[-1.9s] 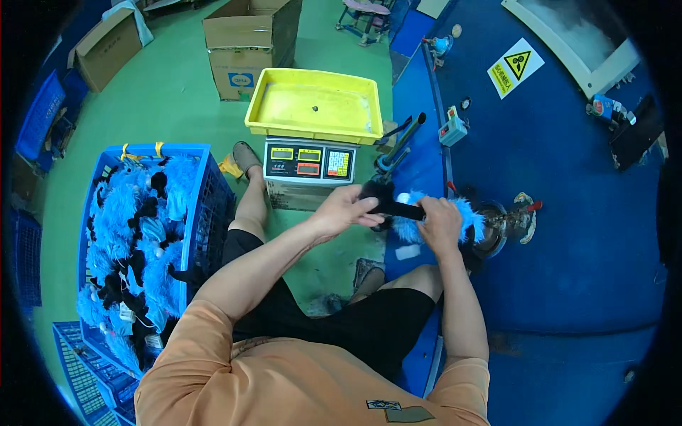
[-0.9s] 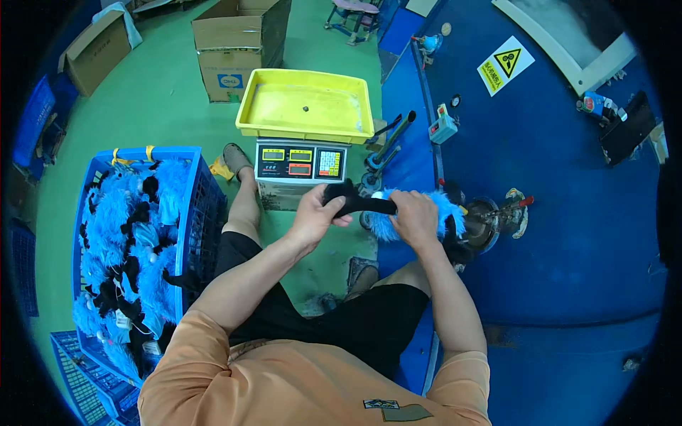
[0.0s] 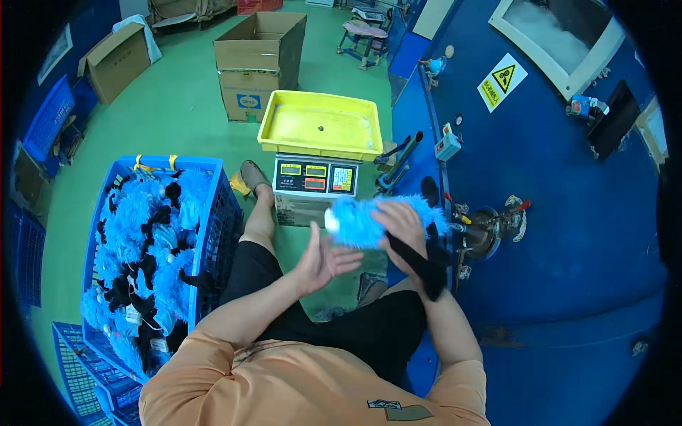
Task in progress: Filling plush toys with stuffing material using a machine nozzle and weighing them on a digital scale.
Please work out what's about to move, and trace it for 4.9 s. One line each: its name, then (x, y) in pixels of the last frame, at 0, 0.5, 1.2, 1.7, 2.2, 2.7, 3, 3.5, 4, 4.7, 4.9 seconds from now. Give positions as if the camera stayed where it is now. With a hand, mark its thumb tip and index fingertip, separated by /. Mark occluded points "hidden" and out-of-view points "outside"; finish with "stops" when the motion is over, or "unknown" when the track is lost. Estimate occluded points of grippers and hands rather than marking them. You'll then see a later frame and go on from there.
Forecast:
blue furry plush toy with black limbs: (386, 220) (403, 222) (440, 227) (426, 228) (404, 226) (414, 219) (405, 217) (406, 216) (403, 217) (388, 206) (413, 211)
left hand: (317, 221)/(348, 231) (372, 247)/(372, 239) (366, 208)/(375, 219) (367, 209)/(369, 209) (319, 208)/(322, 202) (381, 210)/(377, 196) (380, 207)/(374, 196) (378, 209)/(371, 198) (376, 206)/(372, 199) (375, 214)/(367, 188) (390, 210)/(383, 190)
right hand: (377, 233)/(377, 218) (371, 208)/(380, 198) (420, 222)/(422, 215) (401, 221)/(407, 211) (363, 215)/(378, 208) (416, 184)/(427, 191) (387, 225)/(404, 194) (405, 219)/(411, 207) (405, 213)/(412, 200) (386, 217)/(396, 198) (418, 199)/(423, 207)

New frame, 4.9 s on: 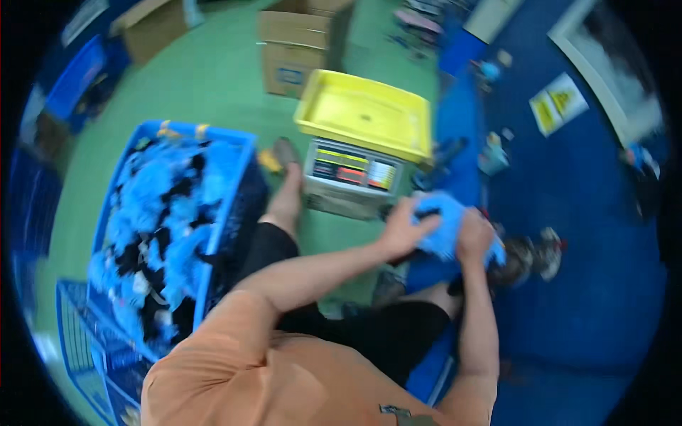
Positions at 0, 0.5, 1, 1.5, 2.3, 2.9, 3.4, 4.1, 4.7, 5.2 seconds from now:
blue furry plush toy with black limbs: (453, 227) (438, 228) (433, 232) (433, 228) (440, 226) (404, 210) (415, 217) (405, 200) (425, 199) (395, 197)
left hand: (431, 222)/(427, 199) (407, 228)/(403, 201) (407, 237)/(406, 223) (398, 230)/(390, 207) (412, 226)/(402, 201) (397, 228)/(393, 212) (414, 235)/(412, 226) (408, 225)/(404, 214) (422, 228)/(416, 204) (399, 221)/(395, 209)
right hand: (459, 215)/(463, 223) (450, 209)/(453, 218) (459, 215)/(463, 228) (452, 209)/(456, 222) (459, 211)/(463, 222) (422, 191)/(428, 204) (455, 212)/(459, 222) (437, 203)/(438, 210) (444, 205)/(444, 203) (440, 202)/(441, 209)

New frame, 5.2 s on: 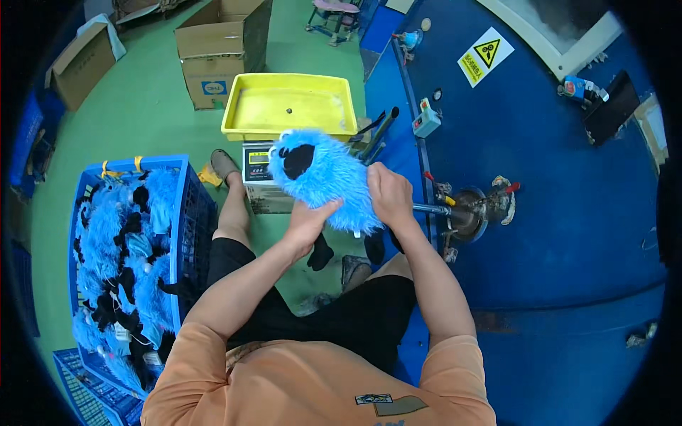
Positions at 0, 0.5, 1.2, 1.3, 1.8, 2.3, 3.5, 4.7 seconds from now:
blue furry plush toy with black limbs: (330, 181) (242, 108) (279, 110) (279, 110) (279, 110) (279, 110) (282, 108) (259, 53)
left hand: (337, 203)/(331, 193) (263, 165)/(260, 170) (285, 177)/(277, 179) (280, 200)/(275, 201) (270, 216)/(272, 218) (269, 227)/(272, 229) (260, 120)/(260, 123) (248, 77)/(257, 75)
right hand: (373, 174)/(377, 180) (391, 175)/(396, 182) (421, 167)/(430, 164) (470, 144)/(489, 138) (594, 90)/(612, 123) (586, 91)/(606, 114) (390, 169)/(395, 175) (389, 168)/(395, 177)

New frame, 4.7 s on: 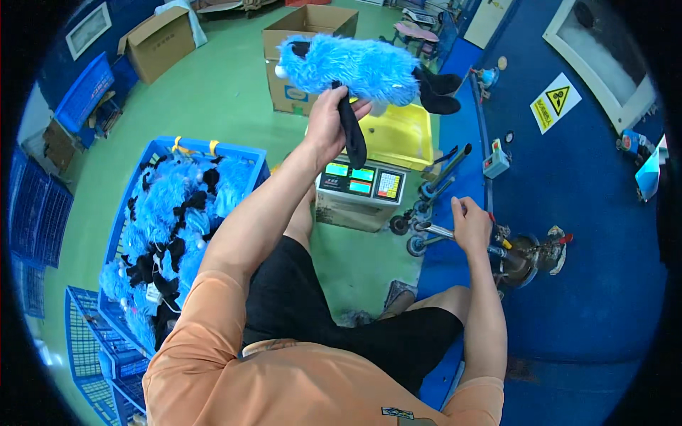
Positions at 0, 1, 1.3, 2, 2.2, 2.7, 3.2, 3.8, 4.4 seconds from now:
blue furry plush toy with black limbs: (352, 69) (364, 127) (362, 127) (361, 129) (324, 183) (401, 222) (420, 218) (443, 220) (443, 213)
left hand: (339, 90)/(347, 90) (318, 152)/(320, 157) (344, 142)/(340, 154) (332, 169)/(339, 172) (290, 191)/(304, 190) (388, 226)/(387, 227) (417, 243)/(415, 251) (436, 255)/(433, 256) (420, 238)/(419, 244)
right hand: (457, 201)/(460, 212) (455, 203)/(458, 212) (456, 204)/(459, 212) (424, 184)/(412, 183) (388, 214)/(377, 213) (438, 248)/(450, 225) (427, 200)/(431, 192) (471, 213)/(471, 217) (454, 203)/(457, 216)

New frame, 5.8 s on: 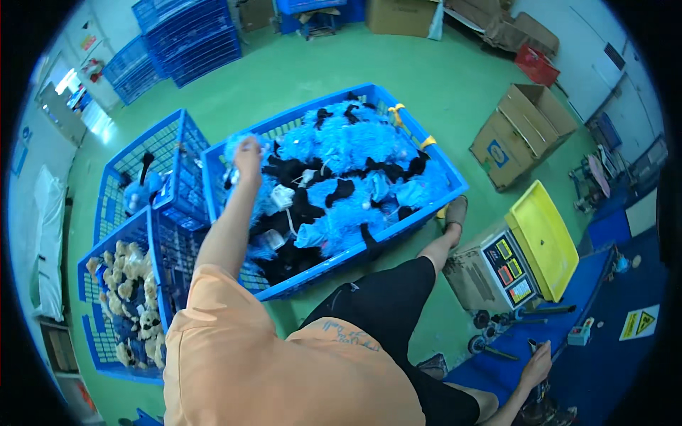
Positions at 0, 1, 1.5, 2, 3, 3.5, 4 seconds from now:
blue furry plush toy with black limbs: (245, 152) (443, 127) (490, 283) (487, 283) (505, 307) (517, 367) (526, 348)
left hand: (254, 141)/(254, 139) (431, 113)/(427, 102) (480, 262)/(483, 267) (482, 253)/(485, 258) (501, 282)/(500, 279) (490, 367)/(498, 354) (507, 331)/(516, 313)
right hand: (547, 342)/(537, 348) (478, 293)/(482, 284) (478, 311)/(483, 305) (496, 335)/(497, 334) (524, 339)/(535, 329) (529, 404)/(539, 396) (515, 342)/(531, 338)

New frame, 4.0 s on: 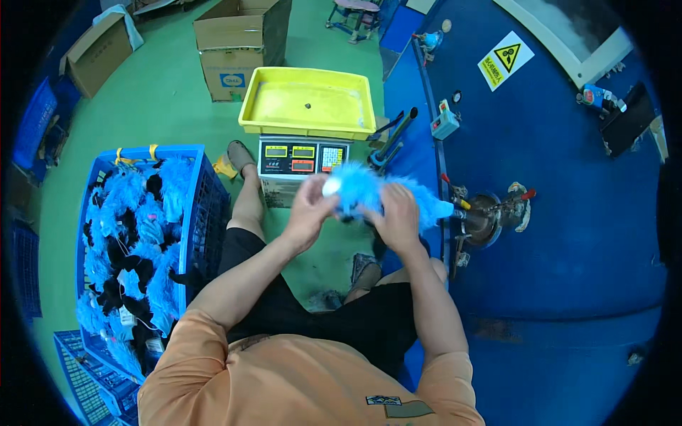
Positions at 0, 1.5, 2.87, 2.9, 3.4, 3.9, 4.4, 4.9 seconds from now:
blue furry plush toy with black limbs: (384, 198) (431, 211) (429, 209) (429, 209) (436, 211) (434, 211) (443, 214) (427, 208)
left hand: (345, 208)/(338, 184) (359, 204)/(361, 192) (354, 207)/(356, 207) (355, 209)/(358, 209) (355, 203)/(358, 200) (354, 200)/(356, 195) (358, 203)/(361, 196) (353, 201)/(353, 197)
right hand: (365, 207)/(377, 187) (396, 209)/(401, 198) (398, 205)/(398, 195) (398, 205)/(399, 195) (405, 209)/(409, 199) (398, 209)/(401, 197) (414, 209)/(418, 201) (360, 200)/(364, 188)

